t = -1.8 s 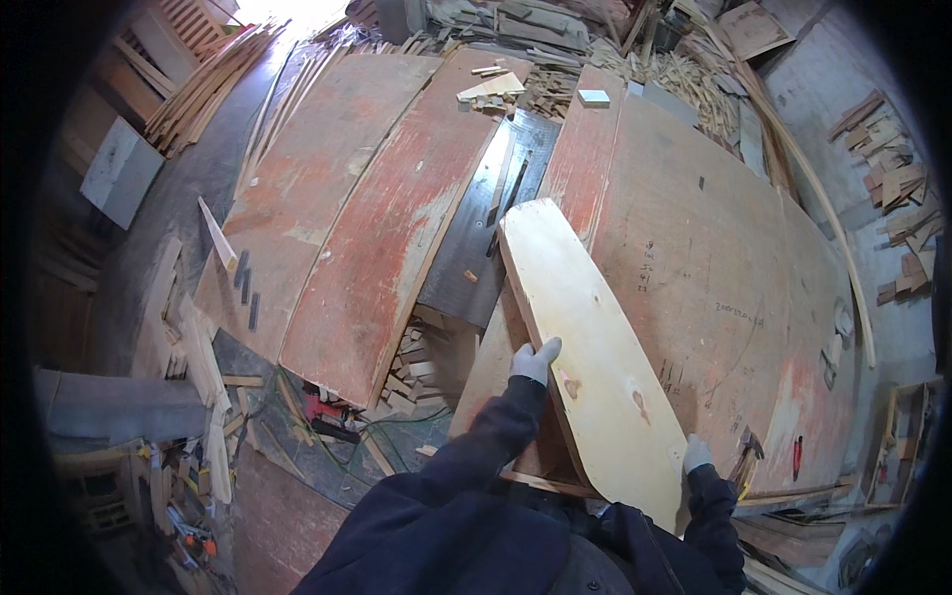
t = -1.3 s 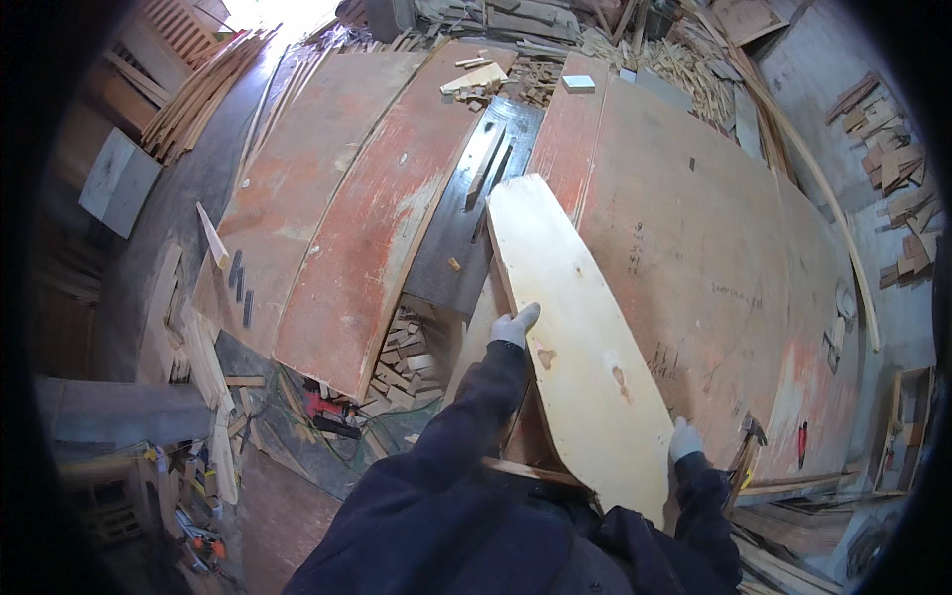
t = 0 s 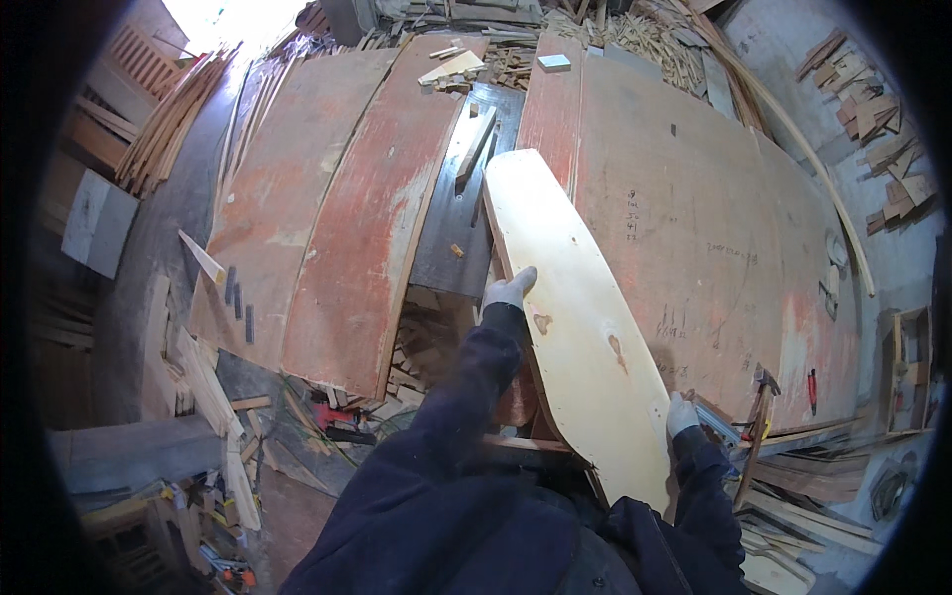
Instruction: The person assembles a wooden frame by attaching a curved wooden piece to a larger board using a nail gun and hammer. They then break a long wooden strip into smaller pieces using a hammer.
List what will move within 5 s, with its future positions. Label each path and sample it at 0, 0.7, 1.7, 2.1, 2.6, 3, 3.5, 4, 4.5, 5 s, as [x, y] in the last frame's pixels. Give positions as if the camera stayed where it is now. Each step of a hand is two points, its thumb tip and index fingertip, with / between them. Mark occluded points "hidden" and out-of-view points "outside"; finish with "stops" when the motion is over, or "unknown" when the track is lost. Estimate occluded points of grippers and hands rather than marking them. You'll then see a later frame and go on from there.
curved pale plywood frame panel: [580, 327] [571, 341] [618, 318] [634, 317] [604, 364] [588, 366] [590, 381] [597, 363] [610, 374] [539, 371]
short wooden stick: [476, 146] [476, 146] [476, 146] [476, 146] [476, 146] [476, 146] [482, 139] [406, 230] [382, 318] [312, 396]
left hand: [532, 273]/[531, 284] [523, 288]/[522, 296] [605, 370]/[600, 355] [621, 375]/[617, 357] [567, 368]/[574, 363] [462, 302]/[459, 297] [461, 172]/[447, 167] [381, 274]/[386, 271] [367, 362]/[370, 371] [332, 441]/[342, 435]
right hand: [672, 404]/[671, 404] [657, 426]/[661, 423] [635, 461]/[637, 461] [646, 443]/[640, 450] [666, 472]/[651, 479] [663, 472]/[659, 481] [664, 490]/[661, 495] [668, 468]/[673, 468] [692, 462]/[691, 462] [655, 399]/[657, 397]

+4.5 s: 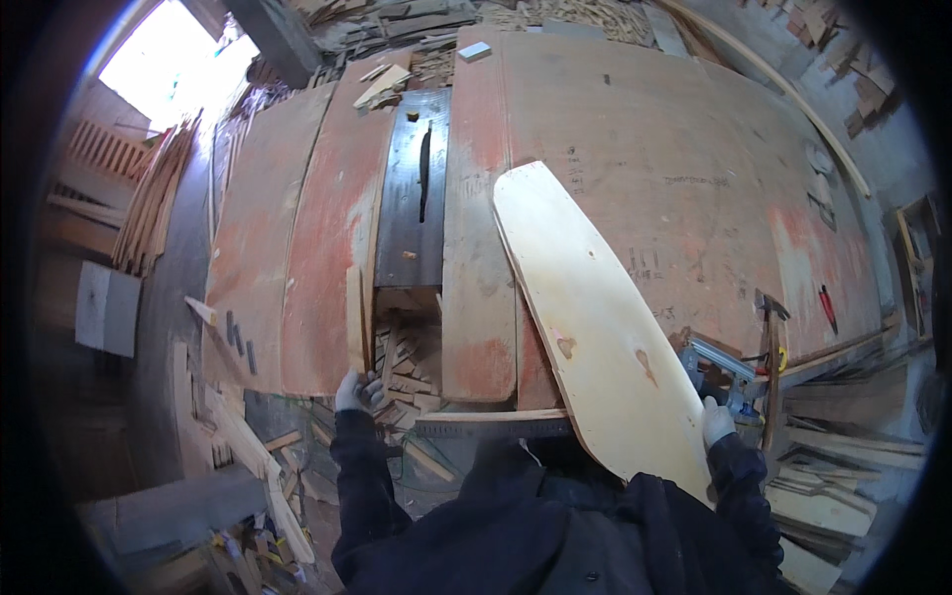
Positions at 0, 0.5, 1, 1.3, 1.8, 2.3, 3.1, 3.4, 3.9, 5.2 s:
curved pale plywood frame panel: [602, 335] [527, 343] [423, 337] [443, 359] stops
short wooden stick: [355, 323] [303, 400] [273, 401] [273, 356] [269, 336] stops
long tapered wooden strip: [199, 309] [199, 309] [199, 309] [199, 309] [205, 295] [378, 257] [395, 252] [393, 259] [432, 231] [390, 204]
left hand: [357, 368]/[362, 376] [334, 445]/[342, 438] [319, 427]/[322, 422] [317, 381]/[320, 379] [304, 376]/[309, 377] [296, 345]/[287, 336] [324, 333]/[321, 324] [330, 314]/[328, 305] [358, 253]/[350, 237] [359, 207]/[354, 194]
right hand: [706, 408]/[706, 409] [645, 348]/[649, 347] [425, 302]/[435, 303] [250, 284]/[267, 299] [231, 275]/[238, 289] [709, 204]/[709, 225] [485, 245]/[491, 219] [496, 248]/[504, 231] [585, 237]/[589, 211] [566, 197]/[574, 188]

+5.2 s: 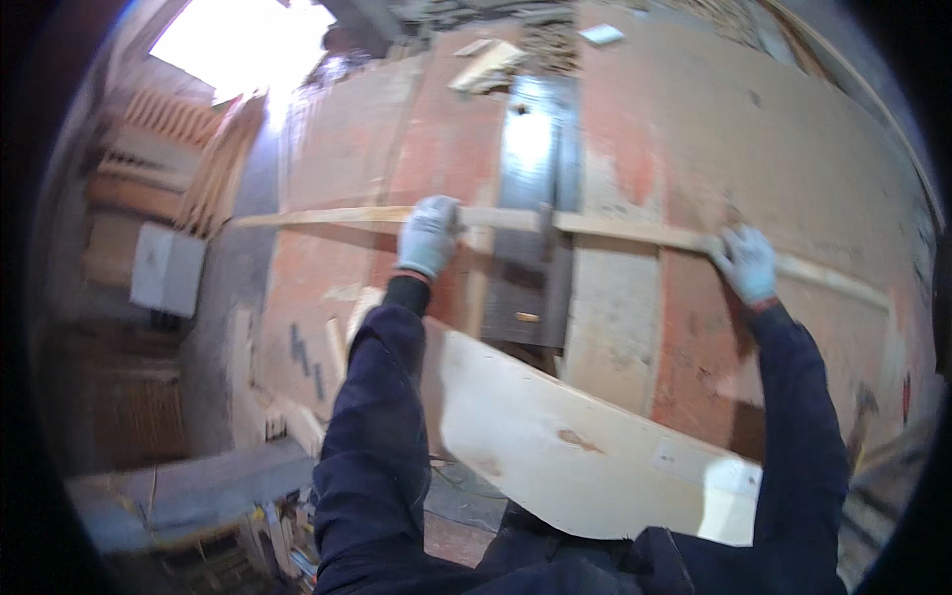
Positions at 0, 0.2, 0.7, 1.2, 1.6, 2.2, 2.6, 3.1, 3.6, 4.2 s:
short wooden stick: [336, 354] [336, 354] [336, 354] [332, 355] [342, 266] [256, 294] [290, 351] [299, 371] [322, 378] [334, 393]
long tapered wooden strip: [498, 219] [378, 267] [407, 314] [407, 314] [390, 292] [336, 307] [334, 360] [374, 404] [389, 406] [385, 398]
sawn-off length of wooden strip: hidden [715, 280] [435, 291] [438, 281] [432, 264] [428, 240] [420, 238] [422, 237] [430, 238] [411, 192]
left hand: [462, 227]/[456, 210] [446, 319]/[443, 287] [378, 403]/[357, 386] [357, 378]/[353, 371] [351, 272]/[360, 272] [273, 297]/[282, 289] [310, 362]/[325, 352] [319, 377]/[335, 370] [340, 383]/[357, 373] [356, 398]/[375, 390]
right hand: [716, 251]/[725, 241] [723, 292]/[733, 272] [591, 349]/[601, 320] [596, 372]/[614, 361] [590, 361]/[611, 356] [566, 332]/[583, 326] [542, 314]/[558, 313] [516, 321]/[536, 308] [520, 324]/[543, 318] [503, 292]/[527, 281]

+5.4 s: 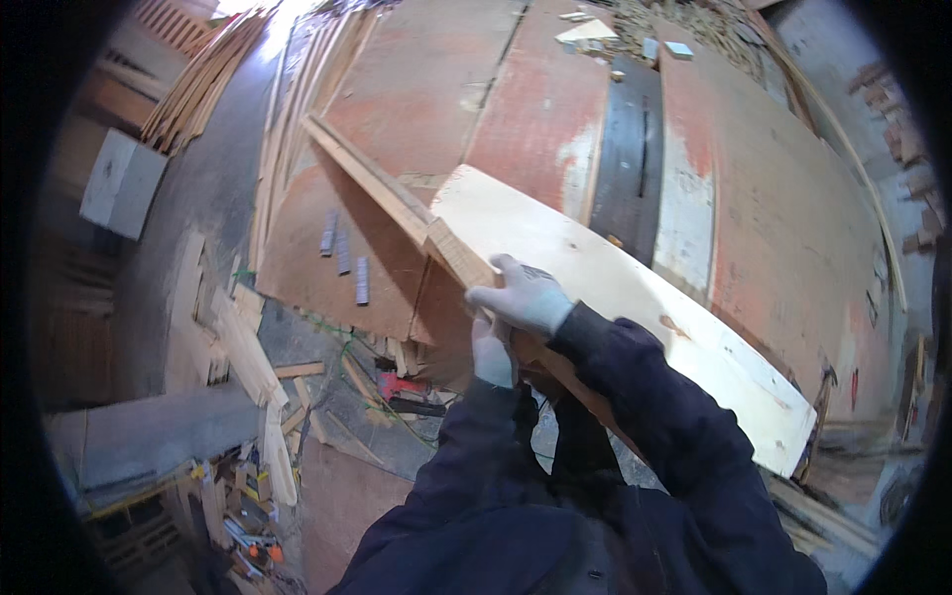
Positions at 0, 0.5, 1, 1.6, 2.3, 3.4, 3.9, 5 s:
short wooden stick: [467, 265] [611, 307] [764, 544] [495, 582] [459, 580] hidden outside outside
long tapered wooden strip: [469, 275] [593, 340] [717, 538] [508, 569] [493, 566] [671, 591] outside outside
sawn-off length of wooden strip: [402, 201] [522, 146] [812, 477] [555, 558] [524, 562] [701, 584] outside outside
left hand: [494, 302]/[505, 288] [617, 394]/[607, 367] [604, 435]/[600, 414] [559, 354]/[566, 330] [592, 356]/[593, 341] outside outside outside
right hand: [476, 298]/[498, 274] [593, 353]/[615, 308] [756, 534]/[767, 527] [487, 572]/[484, 581] [454, 573]/[446, 577] outside outside outside

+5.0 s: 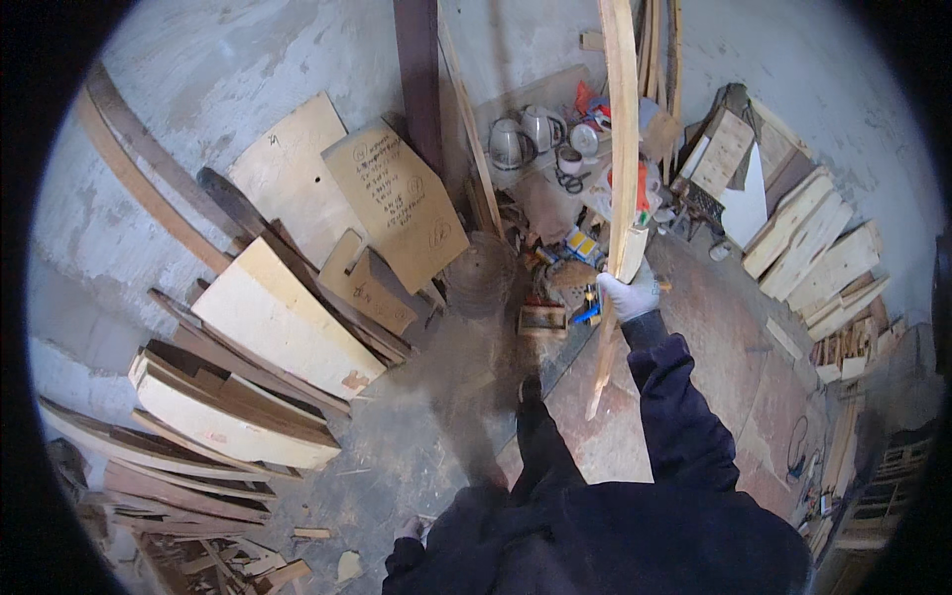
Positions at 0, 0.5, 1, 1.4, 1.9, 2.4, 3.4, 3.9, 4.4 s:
short wooden stick: [631, 260] [554, 142] hidden hidden hidden hidden hidden hidden hidden
long tapered wooden strip: [619, 238] [546, 133] [492, 167] hidden hidden hidden hidden hidden hidden
sawn-off length of wooden strip: [623, 126] [537, 55] [472, 109] hidden hidden hidden hidden hidden hidden
left hand: [418, 519]/[422, 523] [495, 385]/[500, 391] [507, 389]/[514, 393] [512, 500]/[516, 499] [530, 560]/[529, 555] outside/[517, 590] outside unknown
right hand: [599, 276]/[614, 255] [537, 151]/[554, 144] [547, 333]/[555, 333] [526, 328]/[533, 331] [448, 436]/[449, 432] [374, 534]/[374, 531] outside outside unknown

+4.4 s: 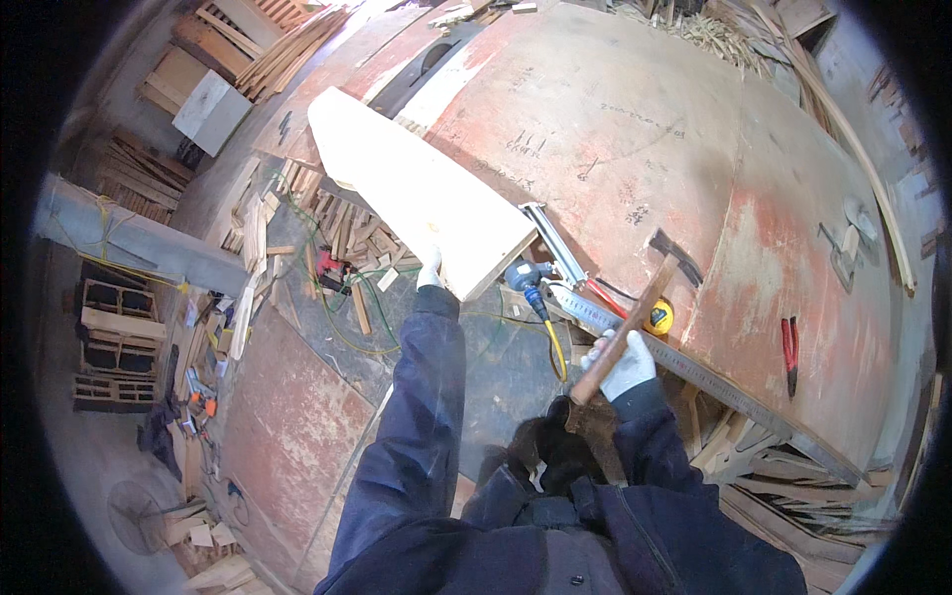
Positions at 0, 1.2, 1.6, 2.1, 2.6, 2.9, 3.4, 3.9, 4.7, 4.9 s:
curved pale plywood frame panel: [421, 189] [338, 444] [388, 475] [438, 474] [446, 473] [454, 464] [463, 445] [445, 437] [426, 456] [424, 460]
claw hammer with wooden handle: [632, 320] [466, 366] [446, 421] [502, 405] [483, 409] [473, 408] [465, 397] [488, 405] [475, 386] [466, 380]
left hand: [433, 245]/[446, 240] [388, 500]/[384, 508] [462, 540]/[453, 549] [528, 547]/[520, 554] [526, 547]/[517, 552] [535, 535]/[527, 540] [543, 513]/[528, 517] [471, 468]/[471, 474] [460, 483]/[451, 489] [452, 494]/[440, 500]
right hand: [636, 332]/[613, 334] [493, 441]/[493, 430] [466, 439]/[470, 439] [515, 415]/[520, 416] [493, 411]/[497, 415] [484, 413]/[487, 409] [482, 398]/[485, 396] [510, 401]/[512, 397] [509, 393]/[510, 387] [502, 390]/[504, 383]

